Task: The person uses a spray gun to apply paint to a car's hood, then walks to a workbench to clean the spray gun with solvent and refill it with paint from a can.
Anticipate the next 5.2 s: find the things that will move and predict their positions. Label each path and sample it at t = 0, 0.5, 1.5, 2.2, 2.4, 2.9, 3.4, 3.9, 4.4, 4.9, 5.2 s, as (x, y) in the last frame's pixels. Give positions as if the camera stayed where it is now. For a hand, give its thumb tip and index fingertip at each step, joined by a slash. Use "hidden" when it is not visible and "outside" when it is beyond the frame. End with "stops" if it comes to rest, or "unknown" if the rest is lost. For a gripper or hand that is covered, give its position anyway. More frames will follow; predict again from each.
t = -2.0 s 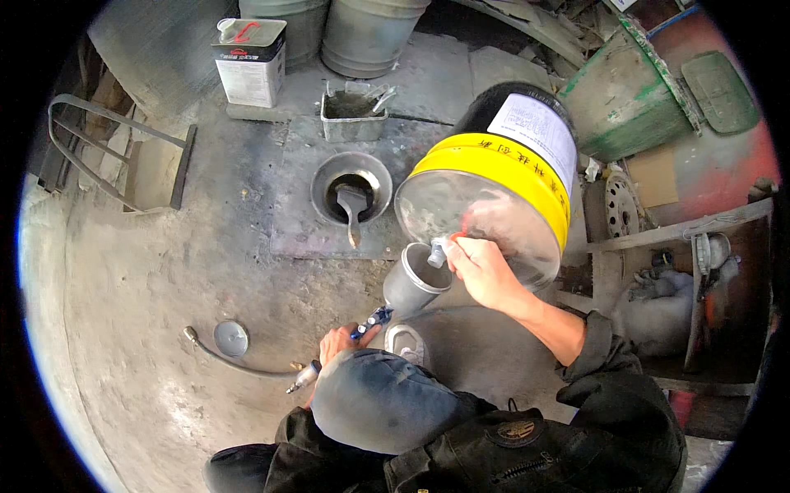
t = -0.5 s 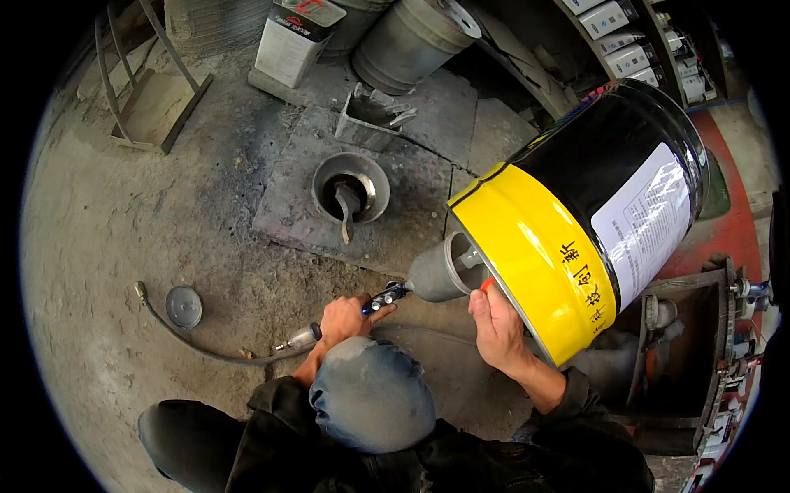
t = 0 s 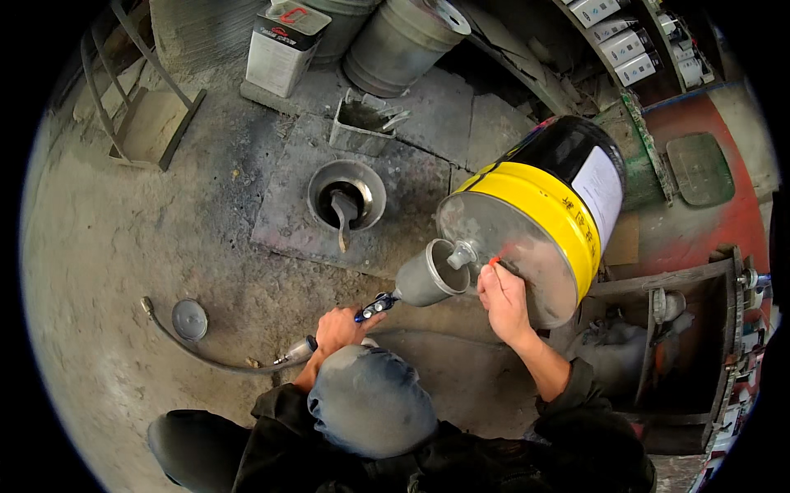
blue spray gun with gray cup: (385, 301) (374, 309) (239, 288) (177, 392) (181, 385) (239, 298) (305, 298) (285, 266) (423, 141) (448, 175) (465, 190)
round gray cup lid: (189, 319) (189, 319) (189, 319) (186, 324) (175, 309) (211, 255) (325, 278) (307, 204) (413, 132) (483, 95) (486, 124)
black and yellow solvent drum: (541, 216) (502, 246) (542, 193) stops
gray air hose with metal coupler: (207, 361) (207, 361) (207, 361) (207, 361) (207, 361) (207, 361) (207, 361) (207, 361) (207, 361) (219, 355) (185, 342)
left hand: (381, 317)/(359, 319) (371, 324)/(349, 325) (250, 288)/(245, 290) (182, 396)/(196, 403) (184, 385)/(194, 392) (251, 319)/(242, 338) (300, 319)/(281, 322) (293, 287)/(279, 295) (232, 276)/(219, 261) (151, 323)/(154, 325) (88, 285)/(102, 291)
right hand: (487, 268)/(482, 290) (496, 256)/(488, 278) (523, 90)/(532, 71) (212, 334)/(173, 299) (204, 322)/(165, 280) (266, 275)/(199, 216) (366, 289)/(322, 306) (341, 240)/(333, 152) (413, 156)/(417, 173) (447, 194)/(460, 197) (458, 204)/(468, 207)

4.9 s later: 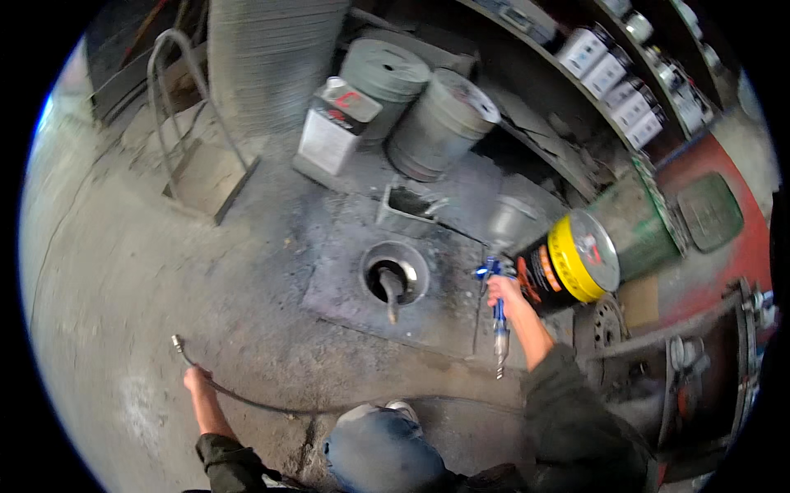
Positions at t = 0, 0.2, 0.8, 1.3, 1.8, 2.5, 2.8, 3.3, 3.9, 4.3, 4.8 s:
blue spray gun with gray cup: (495, 267) (510, 280) (499, 270) (541, 186) (534, 198) (587, 240) (581, 242) (575, 240) (567, 243) (571, 229) (538, 218)
round gray cup lid: (525, 195) (528, 220) (530, 210) (631, 176) (612, 168) (650, 187) (649, 195) (642, 188) (639, 189) (644, 225) (614, 216)
gray air hose with metal coupler: (265, 405) (241, 385) (328, 400) (355, 389) (362, 391) (447, 391) (446, 393) (444, 396) (348, 392) (343, 384) (322, 399)
left hand: (200, 361)/(202, 364) (148, 308)/(161, 319) (402, 357)/(394, 343) (434, 353)/(423, 346) (456, 353)/(460, 364) (410, 399)/(411, 387) (405, 400)/(406, 394) (405, 403)/(400, 399) (434, 409)/(425, 401) (460, 357)/(456, 330) (426, 341)/(418, 333)
right hand: (495, 284)/(505, 287) (504, 293)/(512, 295) (496, 279)/(498, 284) (517, 192)/(529, 210) (514, 209)/(516, 215) (569, 246)/(569, 247) (565, 254)/(565, 257) (556, 252)/(555, 253) (549, 253)/(549, 254) (563, 231)/(562, 251) (526, 221)/(532, 246)

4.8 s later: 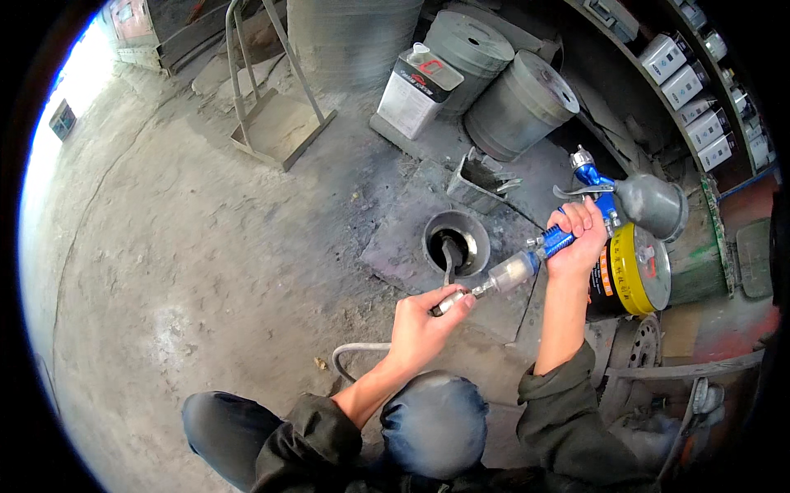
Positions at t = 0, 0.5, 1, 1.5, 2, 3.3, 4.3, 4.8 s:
blue spray gun with gray cup: (601, 197) (561, 262) (549, 297) (502, 320) (483, 331) (548, 264) (547, 298) (549, 293)
round gray cup lid: (678, 212) (594, 195) (591, 252) (489, 283) (473, 285) (381, 232) (415, 229) (428, 224)
gray air hose with metal coupler: (348, 349) (324, 409) (389, 386) stops
wooden-handled paintbrush: (451, 260) (451, 260) (451, 260) (451, 260) (451, 260) (451, 260) (451, 260) (472, 248)
left hand: (469, 304)/(461, 294) (283, 291)/(270, 277) (338, 223)/(332, 209) (488, 308)/(510, 268) (479, 322)/(491, 268) (398, 246)/(366, 200) (398, 221)/(401, 235) (424, 224)/(412, 229)
right hand: (589, 198)/(591, 225) (555, 277)/(561, 283) (533, 314)/(537, 319) (486, 349)/(480, 322) (478, 346)/(474, 326) (547, 302)/(549, 271) (530, 319)/(543, 302) (469, 260)/(473, 253)

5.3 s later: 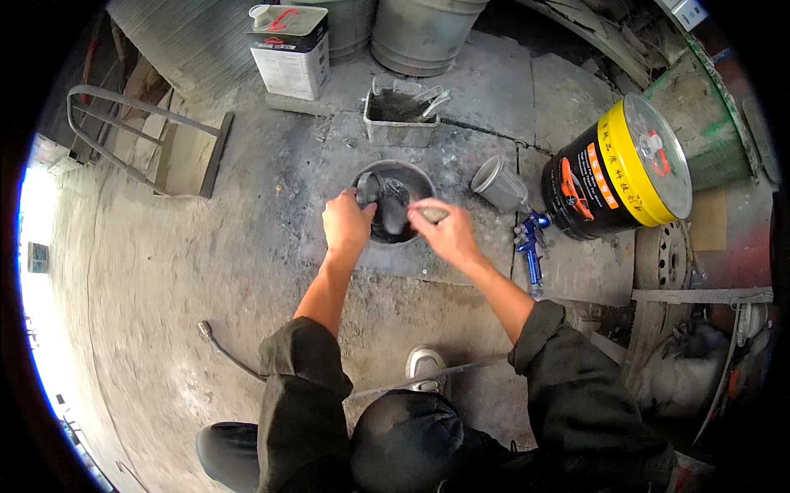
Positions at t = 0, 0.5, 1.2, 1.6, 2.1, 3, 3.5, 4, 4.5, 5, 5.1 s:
round gray cup lid: (368, 191) (379, 201) (382, 194) (385, 202) (387, 193) (382, 185) (381, 186) (377, 188) (381, 194) stops
wooden-handled paintbrush: (410, 216) (417, 216) (421, 221) (416, 216) (430, 199) (417, 216) (417, 217) (413, 219) (415, 212) (428, 217) (415, 221)
left hand: (370, 203)/(356, 196) (383, 213)/(371, 184) (371, 207)/(368, 179) (379, 214)/(379, 183) (374, 209)/(371, 178) (370, 200)/(372, 170) (373, 200)/(374, 169) (365, 206)/(371, 170) (362, 204)/(377, 179) (364, 210)/(370, 185) (366, 209)/(370, 184)
right hand: (414, 217)/(416, 214) (421, 221)/(420, 216) (429, 211)/(424, 217) (428, 218)/(427, 216) (437, 211)/(438, 201) (423, 225)/(422, 212) (424, 224)/(423, 213) (423, 226)/(421, 214) (428, 228)/(422, 217) (433, 222)/(436, 210) (427, 223)/(429, 212)

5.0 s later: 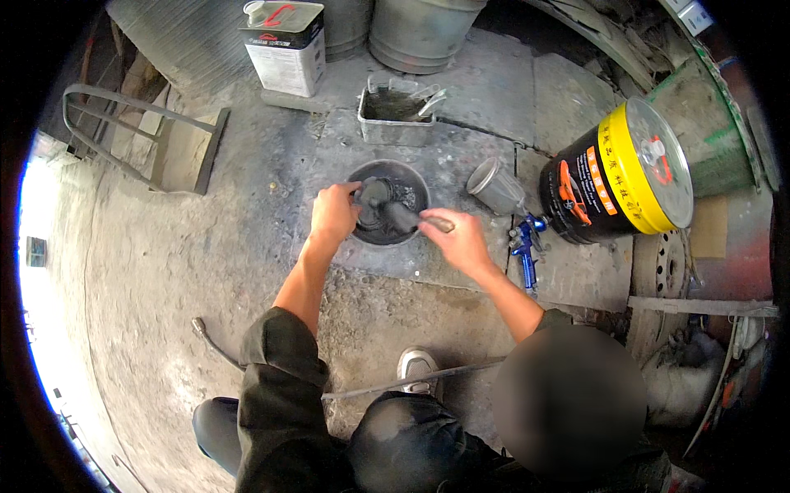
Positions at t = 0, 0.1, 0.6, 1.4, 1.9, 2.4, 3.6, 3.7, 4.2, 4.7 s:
wooden-handled paintbrush: (416, 219) (403, 223) (424, 198) (421, 202) (413, 213) (421, 211) (413, 187) (421, 182) (428, 181) (405, 219)
left hand: (353, 210)/(359, 186) (355, 210)/(359, 185) (356, 213)/(357, 196) (357, 213)/(347, 189) (357, 213)/(348, 190) (357, 212)/(351, 192) (355, 208)/(356, 187) (355, 207)/(357, 187) (356, 209)/(361, 191) (371, 198)/(360, 187)
right hand: (422, 224)/(425, 212) (415, 225)/(417, 214) (436, 201)/(435, 195) (426, 211)/(429, 206) (424, 213)/(427, 207) (427, 215)/(433, 211) (431, 182)/(431, 181) (437, 178)/(437, 178) (446, 174)/(446, 175) (421, 210)/(421, 209)

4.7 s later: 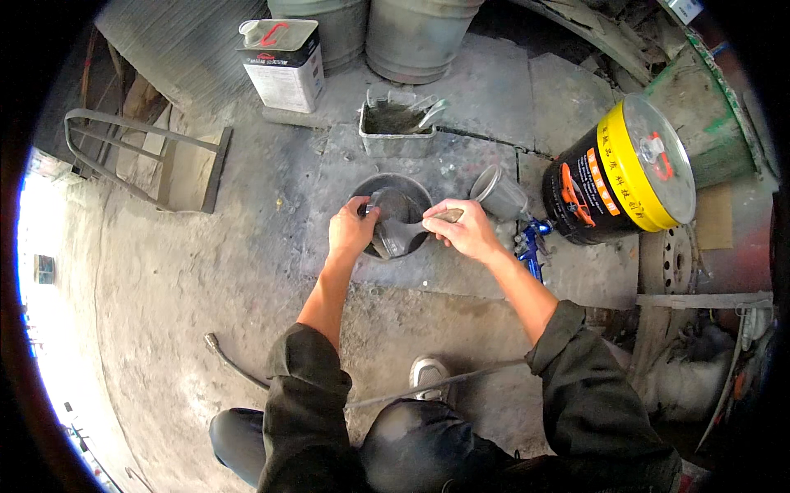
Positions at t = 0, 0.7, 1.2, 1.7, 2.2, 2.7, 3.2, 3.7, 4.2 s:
blue spray gun with gray cup: (533, 232) (533, 232) (533, 232) (533, 232) (533, 232) (519, 224) (524, 232) (319, 207) (329, 231)
round gray cup lid: (381, 210) (389, 220) (377, 216) (377, 206) (311, 199) (318, 263) stops
wooden-handled paintbrush: (413, 229) (438, 213) (409, 216) (415, 213) (398, 227) (412, 234) (412, 234) (412, 234) (402, 214)
left hand: (379, 210)/(367, 199) (368, 216)/(377, 199) (365, 227)/(365, 198) (367, 223)/(361, 195) (311, 222)/(293, 207) (299, 274)/(280, 268) (378, 264)/(375, 252) (322, 238)/(325, 250) (317, 246)/(322, 263)
right hand: (428, 221)/(428, 221) (451, 207)/(453, 203) (418, 228)/(421, 219) (425, 225)/(429, 215) (410, 241)/(402, 234) (505, 253)/(507, 230) (506, 270)/(516, 267) (451, 269)/(449, 244) (406, 213)/(412, 210)

